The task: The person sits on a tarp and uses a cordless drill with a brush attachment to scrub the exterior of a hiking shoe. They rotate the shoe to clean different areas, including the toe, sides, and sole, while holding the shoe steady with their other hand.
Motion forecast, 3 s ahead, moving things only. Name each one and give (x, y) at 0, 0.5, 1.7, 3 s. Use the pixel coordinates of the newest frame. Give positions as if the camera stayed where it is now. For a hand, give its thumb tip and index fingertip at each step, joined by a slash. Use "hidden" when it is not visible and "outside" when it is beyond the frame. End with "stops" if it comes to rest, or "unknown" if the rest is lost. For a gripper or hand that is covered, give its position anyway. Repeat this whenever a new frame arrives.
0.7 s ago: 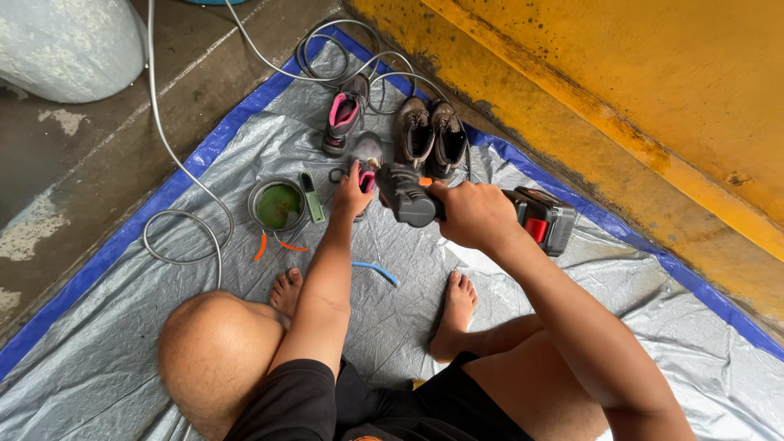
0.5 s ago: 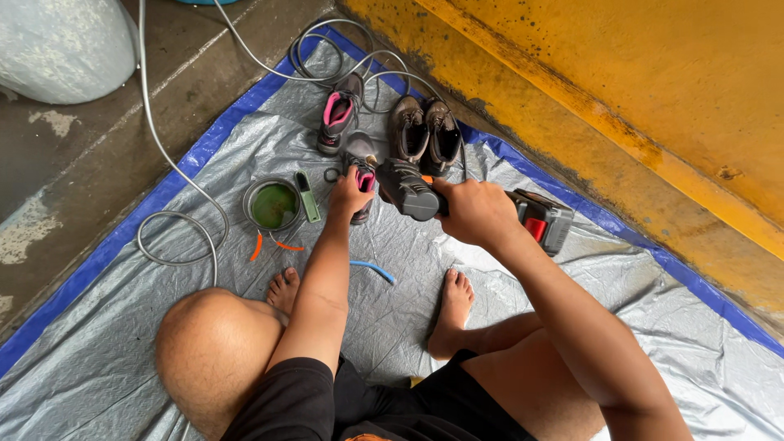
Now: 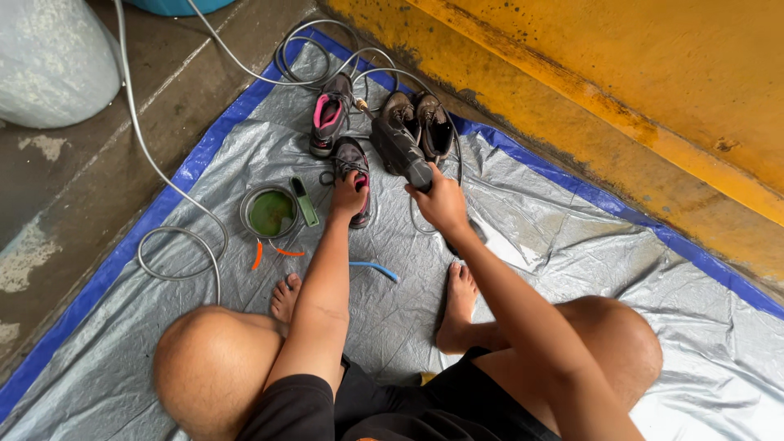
black cordless power washer gun: (414, 172) (422, 173) (433, 122) (430, 122)
left hand: (368, 185)/(357, 172) (361, 180)/(358, 175) (358, 163)/(355, 160) (353, 175)/(346, 162)
right hand: (407, 189)/(419, 175) (410, 178)/(415, 190) (429, 114)/(453, 124) (375, 199)/(379, 194)

